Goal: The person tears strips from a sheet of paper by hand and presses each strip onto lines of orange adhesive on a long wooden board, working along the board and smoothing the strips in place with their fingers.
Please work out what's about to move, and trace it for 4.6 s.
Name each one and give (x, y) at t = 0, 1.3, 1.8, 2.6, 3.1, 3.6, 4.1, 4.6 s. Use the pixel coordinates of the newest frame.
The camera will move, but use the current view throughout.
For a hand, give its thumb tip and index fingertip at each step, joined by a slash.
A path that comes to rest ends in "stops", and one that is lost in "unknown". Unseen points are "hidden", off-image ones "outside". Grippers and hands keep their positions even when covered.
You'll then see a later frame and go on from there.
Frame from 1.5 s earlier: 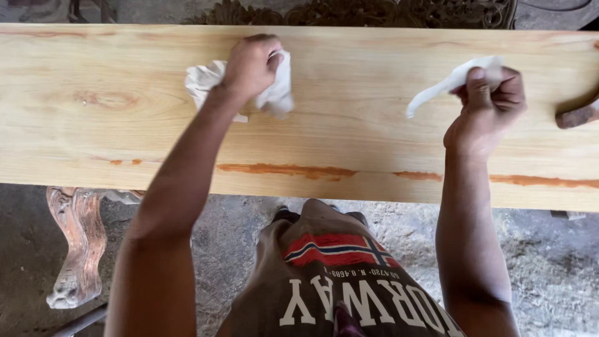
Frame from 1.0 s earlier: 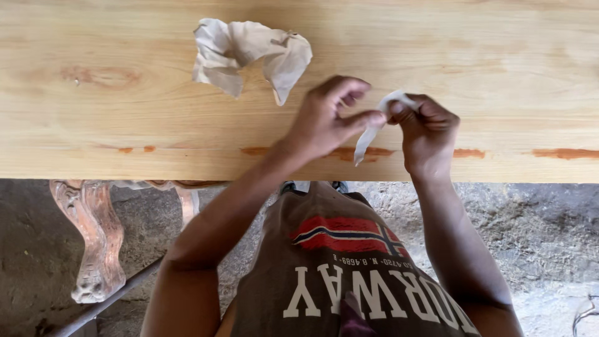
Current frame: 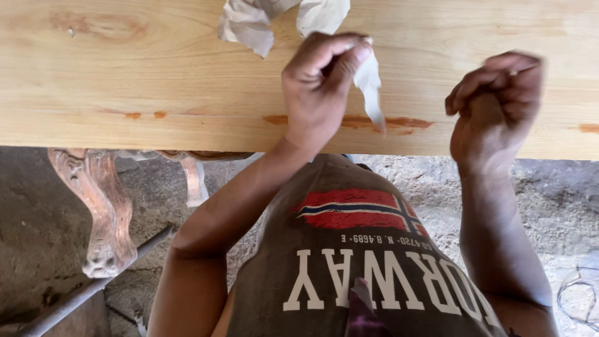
large crumpled paper sheet: (276, 14) (276, 14) (276, 14) (276, 14) (276, 14) (276, 14) (276, 14) (385, 43)
narrow torn paper strip: (369, 82) (398, 109) (395, 107) (406, 100) (395, 98) (384, 107) stops
left hand: (361, 55)/(362, 51) (385, 114)/(364, 97) (360, 104)/(352, 106) (367, 104)/(358, 105) (349, 92)/(353, 76) (367, 159)/(363, 111) (249, 35)/(187, 7) (372, 48)/(372, 38)
right hand: (481, 93)/(483, 73) (428, 111)/(433, 109) (427, 104)/(433, 103) (393, 126)/(399, 105) (414, 128)/(427, 107) (393, 137)/(400, 117) (420, 153)/(423, 161) (354, 90)/(427, 32)

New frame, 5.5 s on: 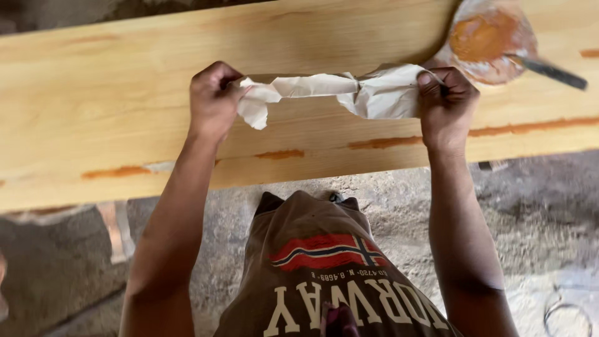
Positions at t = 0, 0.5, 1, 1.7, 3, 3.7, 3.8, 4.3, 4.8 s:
large crumpled paper sheet: (332, 90) (306, 79) (200, 93) stops
wrinkled pointed paper piece: hidden hidden (359, 64) (323, 92) (356, 108) (361, 116) (361, 122) (358, 99) (345, 100)
left hand: (242, 85)/(241, 84) (308, 79)/(303, 77) (289, 96)/(262, 52) (327, 73)/(325, 74) (360, 78)/(358, 81) (374, 77)/(357, 86) (371, 75)/(359, 84) (370, 90)/(351, 85) (352, 75)/(353, 72)
right hand: (423, 76)/(421, 83) (369, 51)/(370, 54) (394, 59)/(393, 67) (330, 87)/(338, 73) (367, 82)/(374, 69) (369, 88)/(381, 86) (364, 92)/(374, 90) (367, 86)/(377, 85) (360, 95)/(368, 82)

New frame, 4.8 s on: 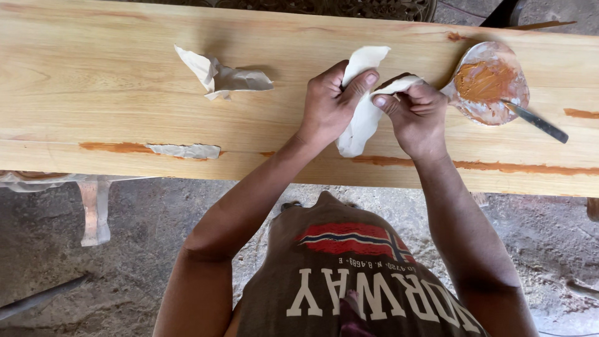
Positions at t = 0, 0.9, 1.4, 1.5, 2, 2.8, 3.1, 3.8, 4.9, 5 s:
wrinkled pointed paper piece: (362, 101) (312, 80) (302, 90) stops
long torn paper strip: (398, 86) (415, 102) (457, 174) (445, 176) (404, 180) (463, 172) (459, 172) (464, 171) stops
left hand: (373, 78)/(373, 77) (312, 60)/(311, 64) (376, 132)/(359, 117) (391, 168)/(373, 155) (362, 168)/(352, 168) (423, 165)/(417, 162) (420, 169)/(417, 165) (414, 171)/(415, 168) (414, 206)/(429, 173) (414, 207)/(428, 174)
right hand: (376, 99)/(386, 88) (445, 116)/(455, 117) (466, 173)/(473, 176) (450, 174)/(452, 179) (421, 185)/(423, 189) (486, 178)/(494, 182) (479, 177)/(490, 186) (455, 194)/(465, 171) (442, 194)/(444, 167) (471, 194)/(474, 168)

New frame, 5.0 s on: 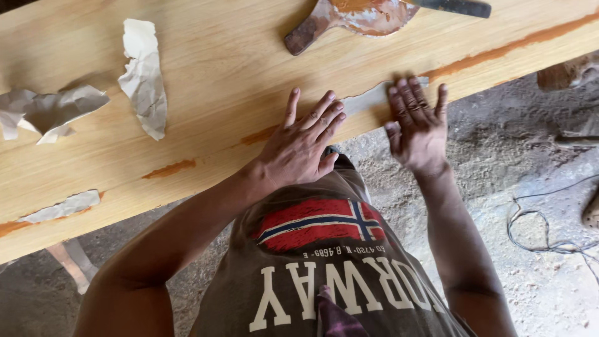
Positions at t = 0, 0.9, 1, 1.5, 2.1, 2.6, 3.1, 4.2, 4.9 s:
wrinkled pointed paper piece: (144, 79) (144, 79) (144, 79) (144, 79) (193, 77) (197, 114) (185, 95) (221, 88) (205, 72)
left hand: (337, 158)/(341, 114) (322, 134)/(312, 87) (278, 111)/(258, 70) (175, 119)/(140, 94) (175, 33)/(176, 42) (155, 41)/(158, 48) (158, 46)/(155, 45) (199, 50)/(207, 68) (196, 49)/(205, 71)
right hand: (392, 121)/(392, 85) (388, 125)/(396, 85) (348, 145)/(353, 103) (296, 169)/(306, 121) (189, 49)/(187, 6) (161, 47)/(165, 49) (176, 55)/(175, 48) (219, 62)/(214, 66) (218, 67)/(216, 70)

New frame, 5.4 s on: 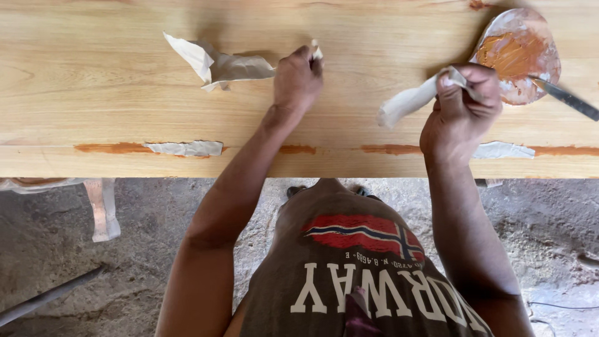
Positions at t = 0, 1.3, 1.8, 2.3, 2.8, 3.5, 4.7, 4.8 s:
wrinkled pointed paper piece: (314, 52) hidden (300, 84) stops
wide torn paper scrap: (421, 96) (304, 79) (431, 136) (417, 117) (387, 143) (368, 130) (354, 110) (354, 110)
left hand: (323, 57)/(317, 62) (299, 88)/(285, 104) (409, 135)/(397, 136) (383, 127)/(378, 132) (385, 123)/(388, 116) (366, 130)/(360, 134) (383, 160)/(378, 147) (384, 164)/(384, 153)
right hand: (446, 74)/(451, 79) (347, 102)/(369, 77) (457, 117)/(466, 115) (426, 125)/(438, 112) (393, 135)/(390, 130) (378, 124)/(375, 130) (405, 181)/(401, 179) (414, 178)/(408, 178)

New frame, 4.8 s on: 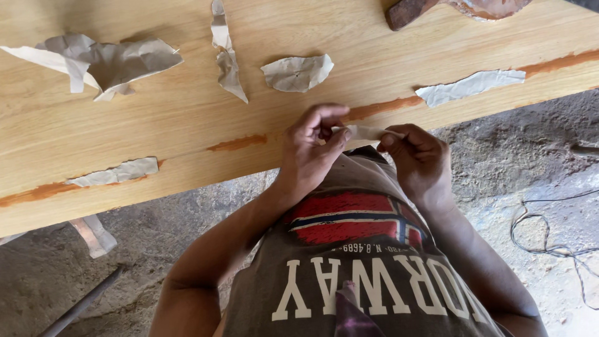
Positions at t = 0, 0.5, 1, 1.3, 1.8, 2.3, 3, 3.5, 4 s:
short torn paper strip: (363, 133) (370, 110) (372, 109) (373, 109) (371, 110) (379, 107) stops
wide torn paper scrap: (298, 73) (298, 73) (298, 73) (298, 73) (298, 73) (298, 73) (298, 73) (294, 72) (434, 92)
left hand: (350, 130)/(347, 117) (350, 110)/(344, 111) (354, 111)/(343, 108) (353, 109)/(344, 111) (348, 111)/(341, 114) (349, 111)/(340, 113) (342, 132)/(319, 121) (273, 114)/(263, 100) (424, 83)/(415, 72)
right hand: (388, 137)/(382, 137) (389, 105)/(396, 108) (392, 107)/(403, 109) (392, 107)/(403, 109) (391, 108)/(403, 112) (354, 156)/(357, 122) (377, 129)/(389, 112) (296, 80)/(301, 58) (424, 91)/(427, 84)

